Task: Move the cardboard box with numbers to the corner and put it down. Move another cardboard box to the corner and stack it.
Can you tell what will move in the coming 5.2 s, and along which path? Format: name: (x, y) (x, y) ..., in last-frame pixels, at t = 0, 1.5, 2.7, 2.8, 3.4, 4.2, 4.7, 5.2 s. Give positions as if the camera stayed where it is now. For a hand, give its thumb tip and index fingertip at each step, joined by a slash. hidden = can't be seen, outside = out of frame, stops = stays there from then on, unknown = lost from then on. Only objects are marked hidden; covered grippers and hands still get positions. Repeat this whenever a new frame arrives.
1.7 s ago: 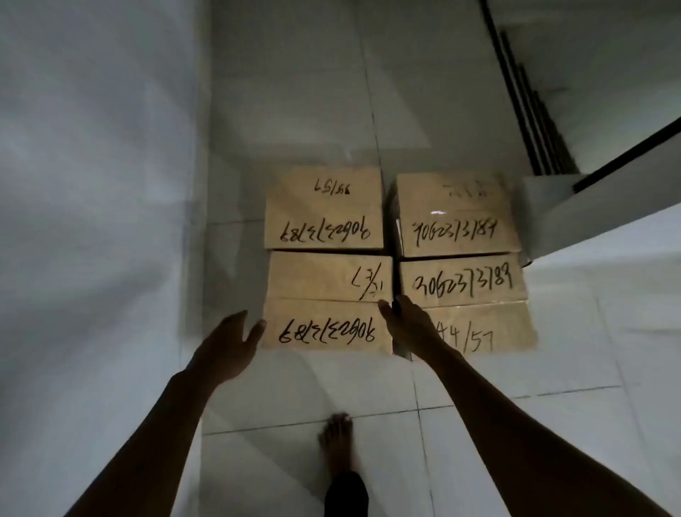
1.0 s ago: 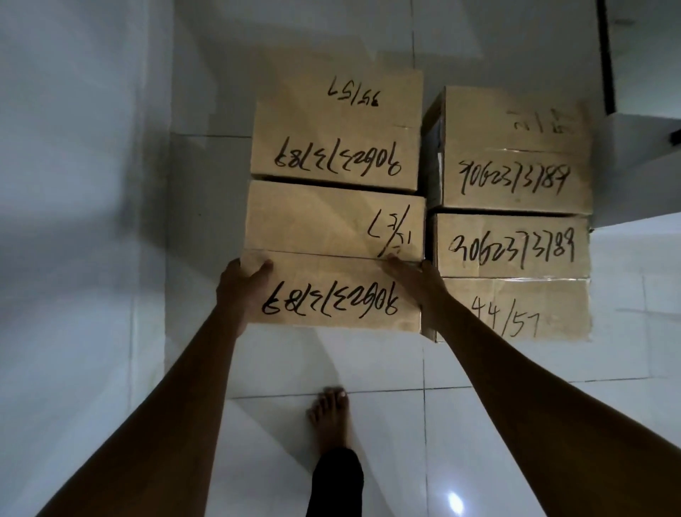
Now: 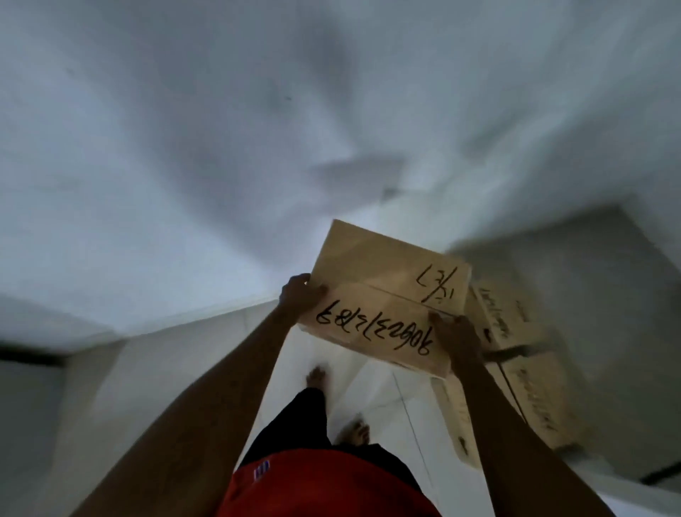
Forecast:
cardboard box marked 15/57: (385, 298) (79, 383) (103, 365) (97, 363) stops
left hand: (320, 288)/(310, 285) outside (35, 408)/(22, 390) (14, 407)/(3, 389) outside (287, 319)/(298, 291) (438, 316)/(444, 297) (488, 358)/(490, 346)
right hand: (423, 310)/(439, 319) (62, 373)/(85, 368) (85, 369)/(106, 361) (73, 369)/(95, 358) (55, 357)/(104, 343) (369, 385)/(401, 394) (493, 386)/(509, 400) (511, 403)/(522, 418)

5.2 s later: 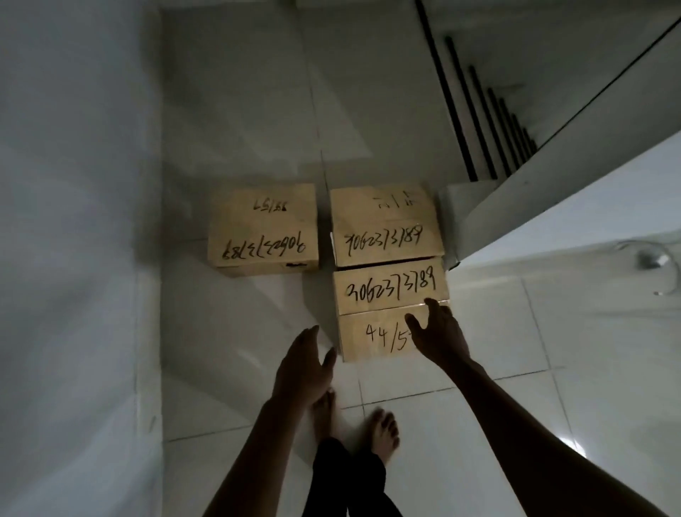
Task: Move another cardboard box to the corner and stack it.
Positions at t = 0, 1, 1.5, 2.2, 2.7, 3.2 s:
cardboard box marked 44/57: (392, 307) (315, 312) outside hidden hidden outside
left hand: (336, 341)/(315, 318) (195, 364)/(176, 354) unknown
right hand: (407, 315)/(426, 299) (371, 304)/(433, 253) outside unknown

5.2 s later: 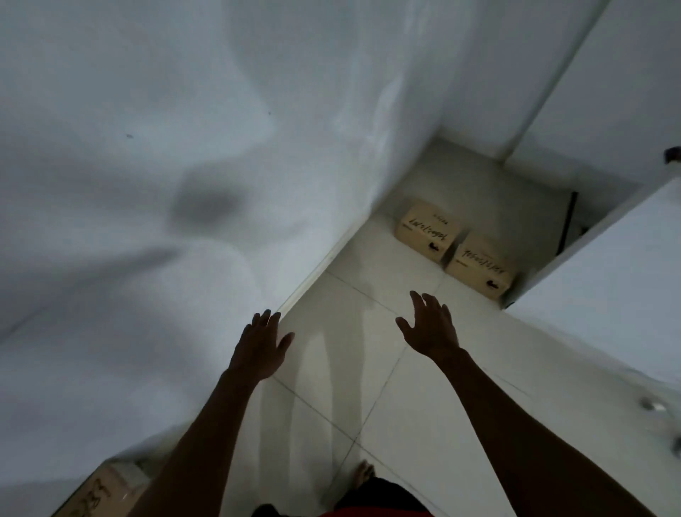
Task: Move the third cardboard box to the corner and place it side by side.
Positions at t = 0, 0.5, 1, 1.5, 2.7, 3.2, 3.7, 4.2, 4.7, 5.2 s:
cardboard box marked 35/57: (429, 230) (429, 230) (429, 230) (429, 230) (416, 217) (374, 231) (283, 343) (239, 403) (239, 435) (225, 435)
left hand: (298, 331)/(284, 312) (399, 250)/(390, 236) (429, 204)/(421, 198) (424, 219)/(419, 214) (417, 194)/(397, 194) (384, 210)/(349, 226) (294, 357)/(255, 386) (211, 448)/(186, 474) (213, 487)/(190, 495) (212, 474)/(182, 484)
right hand: (405, 315)/(421, 290) (468, 256)/(480, 245) (474, 230)/(481, 227) (451, 235)/(457, 234) (451, 202)/(452, 210) (416, 199)/(415, 206) (324, 296)/(324, 299) (256, 371)/(262, 369) (244, 415)/(250, 411) (233, 420)/(239, 413)

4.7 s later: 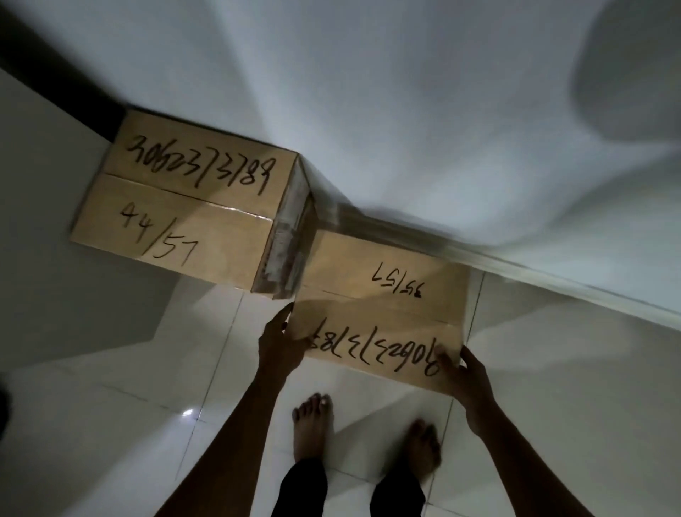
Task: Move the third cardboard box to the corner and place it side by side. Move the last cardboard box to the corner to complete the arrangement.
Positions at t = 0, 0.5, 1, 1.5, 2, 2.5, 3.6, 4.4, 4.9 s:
cardboard box marked 35/57: (378, 309) (367, 281) (363, 268) (329, 244) stops
left hand: (315, 343)/(295, 305) (327, 315)/(304, 278) (325, 316)/(312, 271) unknown
right hand: (434, 346)/(437, 343) (407, 311)/(415, 309) (403, 312)/(428, 311) unknown

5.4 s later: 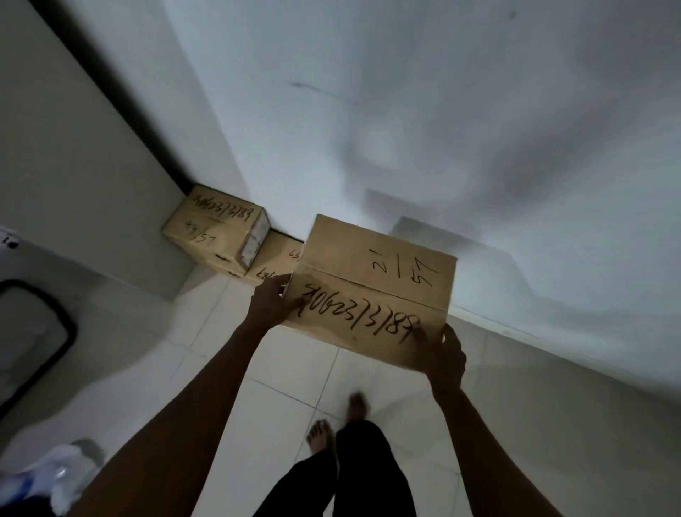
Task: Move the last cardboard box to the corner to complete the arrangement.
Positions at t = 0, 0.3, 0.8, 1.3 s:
cardboard box marked 21/57: (369, 291) (323, 270) (301, 266) (296, 253)
left hand: (311, 301)/(302, 281) (269, 265)/(259, 253) (267, 268)/(257, 249) (261, 261)/(260, 243)
right hand: (414, 321)/(432, 324) (345, 279)/(365, 283) (304, 265)/(323, 276) (301, 263)/(320, 265)

